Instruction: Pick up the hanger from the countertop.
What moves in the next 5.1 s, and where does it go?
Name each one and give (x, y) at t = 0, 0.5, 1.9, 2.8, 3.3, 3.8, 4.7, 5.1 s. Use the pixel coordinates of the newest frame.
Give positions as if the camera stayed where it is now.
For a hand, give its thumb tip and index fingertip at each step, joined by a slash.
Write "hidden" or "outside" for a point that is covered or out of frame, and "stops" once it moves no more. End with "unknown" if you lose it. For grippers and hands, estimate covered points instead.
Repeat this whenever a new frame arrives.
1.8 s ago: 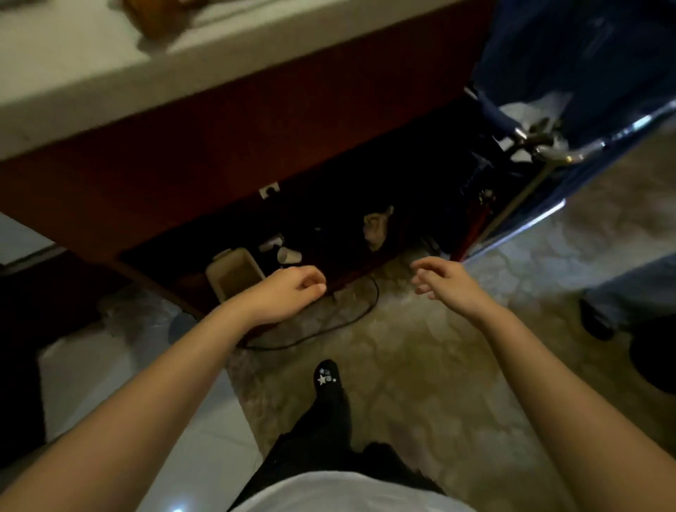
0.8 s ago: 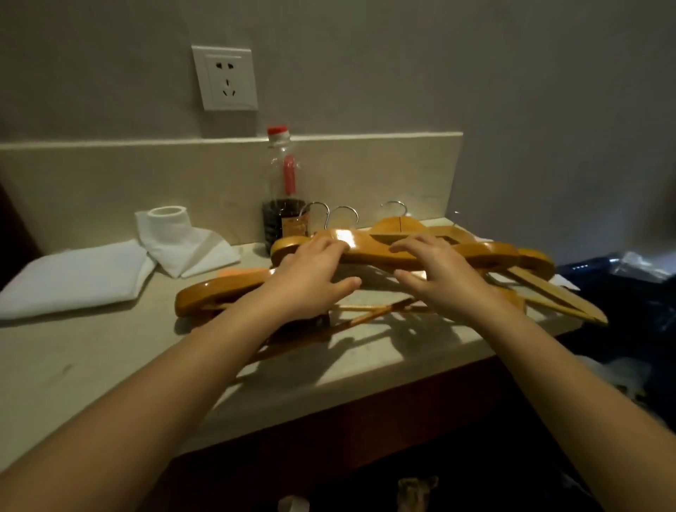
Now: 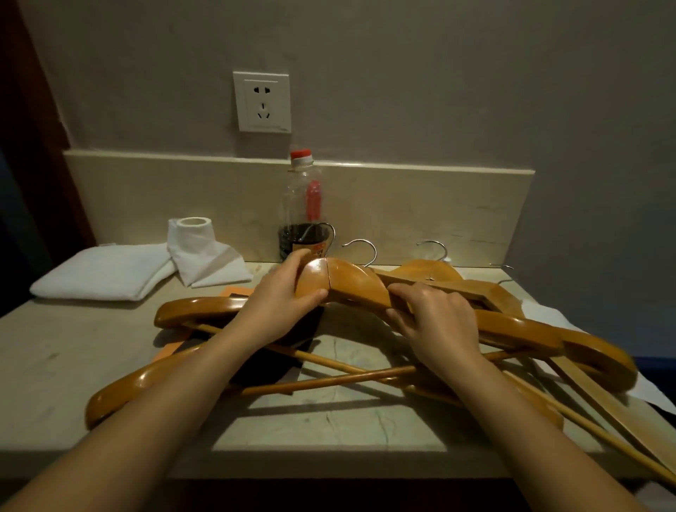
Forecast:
wide-shouldered wooden hanger: (336, 280) (297, 216) (134, 168) hidden hidden hidden hidden hidden
wide-shouldered wooden hanger: (217, 308) (217, 308) (357, 244) outside outside outside outside outside
left hand: (331, 286)/(316, 242) (295, 230)/(300, 248) (123, 188)/(150, 215) unknown
right hand: (385, 301)/(384, 275) (371, 244)/(362, 213) (355, 290)/(360, 286) outside outside outside outside outside

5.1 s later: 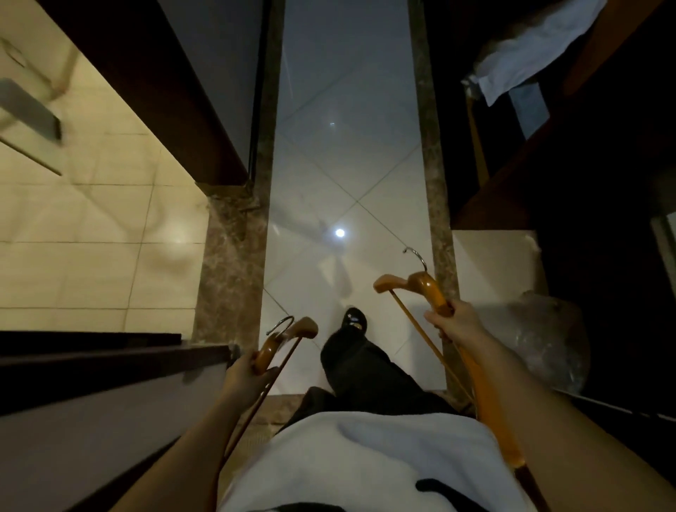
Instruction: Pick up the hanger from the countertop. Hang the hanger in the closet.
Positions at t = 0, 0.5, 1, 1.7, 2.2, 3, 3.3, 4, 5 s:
wide-shouldered wooden hanger: (272, 346) (283, 195) (264, 127) outside outside outside outside outside outside
wide-shouldered wooden hanger: (426, 286) (445, 246) (423, 82) (469, 64) outside outside outside outside hidden
left hand: (277, 370)/(270, 362) (290, 214)/(282, 199) (265, 137)/(258, 137) (350, 12)/(344, 11) outside outside outside outside outside
right hand: (425, 313)/(430, 313) (440, 267)/(447, 271) (419, 106)/(427, 111) (460, 82)/(468, 94) outside outside outside outside unknown

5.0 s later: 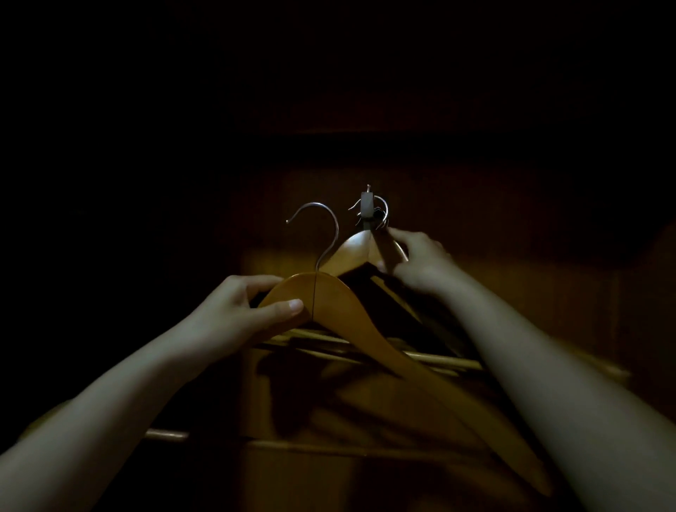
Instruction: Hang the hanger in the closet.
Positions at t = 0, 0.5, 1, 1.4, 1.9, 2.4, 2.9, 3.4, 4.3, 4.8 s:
wide-shouldered wooden hanger: (315, 296) (328, 315) (330, 338) (289, 339) (294, 308) (371, 194) (382, 220) (366, 246) (363, 270) (357, 274)
wide-shouldered wooden hanger: (370, 248) (371, 262) (368, 260) (343, 256) stops
left hand: (305, 302)/(318, 296) (316, 317)/(326, 307) (320, 337)/(329, 324) (293, 338)/(306, 327) (315, 313)/(330, 304) (323, 243)/(330, 228) (335, 274)/(350, 239) (324, 291)/(338, 239) (323, 319)/(328, 278) (319, 313)/(314, 275)
right hand: (376, 262)/(381, 223) (393, 304)/(400, 239) (391, 307)/(402, 253) (362, 318)/(363, 279) (366, 381)/(346, 245) (399, 252)/(402, 156) (406, 271)/(405, 178) (388, 292)/(386, 214) (421, 348)/(409, 262) (409, 338)/(405, 255)

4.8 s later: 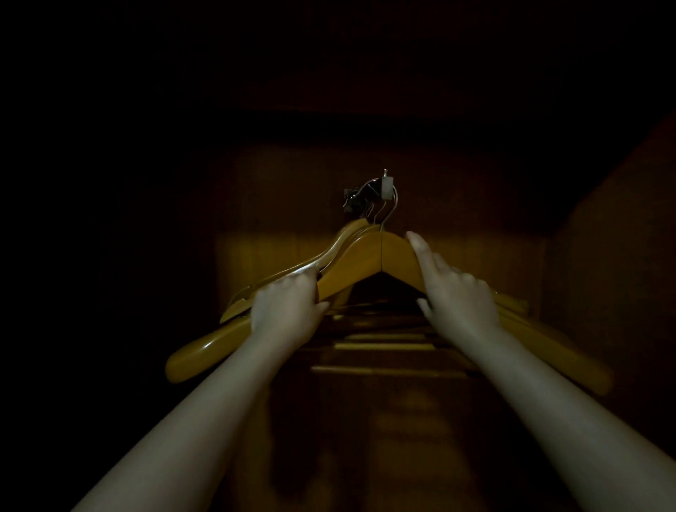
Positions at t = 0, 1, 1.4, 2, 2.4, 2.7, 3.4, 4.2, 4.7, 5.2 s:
wide-shouldered wooden hanger: (380, 251) (427, 280) hidden hidden hidden hidden hidden hidden hidden hidden
left hand: (329, 291)/(319, 255) outside outside unknown
right hand: (414, 305)/(411, 233) outside unknown

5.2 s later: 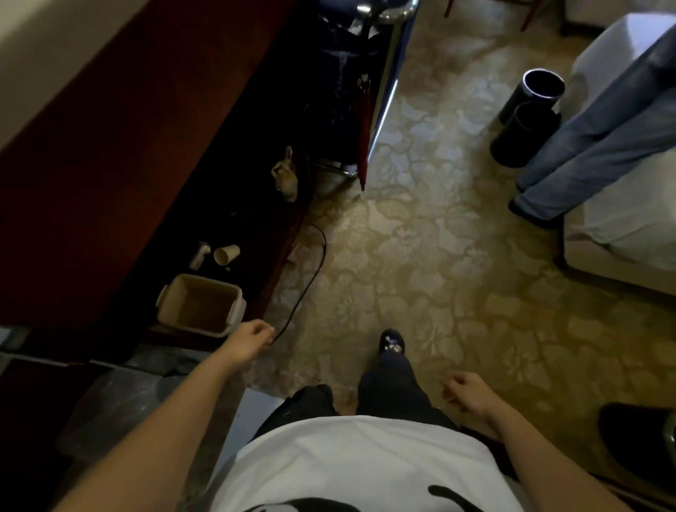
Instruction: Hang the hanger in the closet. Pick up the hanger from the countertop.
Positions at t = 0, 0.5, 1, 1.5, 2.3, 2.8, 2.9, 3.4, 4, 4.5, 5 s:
wide-shouldered wooden hanger: hidden hidden outside outside outside outside outside outside outside outside (48, 15)
left hand: (270, 331)/(275, 338) (325, 306)/(331, 312) (307, 110)/(313, 114) outside outside outside outside outside outside outside (81, 10)/(60, 59)
right hand: (448, 382)/(446, 393) (431, 207)/(423, 214) (359, 87)/(349, 90) outside outside outside outside outside outside outside outside

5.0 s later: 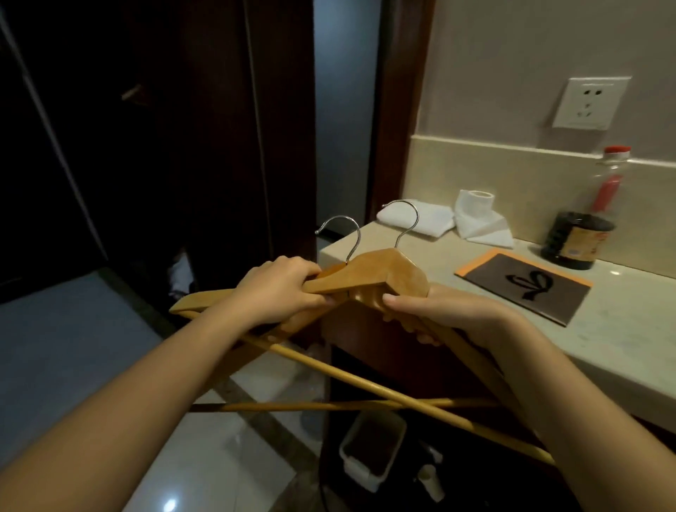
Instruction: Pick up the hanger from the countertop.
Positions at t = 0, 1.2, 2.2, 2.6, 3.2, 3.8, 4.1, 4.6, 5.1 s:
slim light wooden hanger: (389, 271) (214, 495) outside outside outside outside outside outside (19, 282)
wide-shouldered wooden hanger: (354, 290) (282, 399) (248, 482) (239, 458) (111, 353) (129, 350) (122, 330) (94, 275) (115, 272)
left hand: (337, 294)/(327, 292) outside outside outside outside outside outside outside (9, 295)/(6, 306)
right hand: (381, 295)/(386, 315) (301, 412)/(313, 423) (261, 495)/(275, 503) (248, 465)/(261, 470) (124, 359)/(131, 364) (129, 353)/(142, 358) (123, 332)/(135, 338) (99, 276)/(104, 280) (114, 273)/(120, 279)

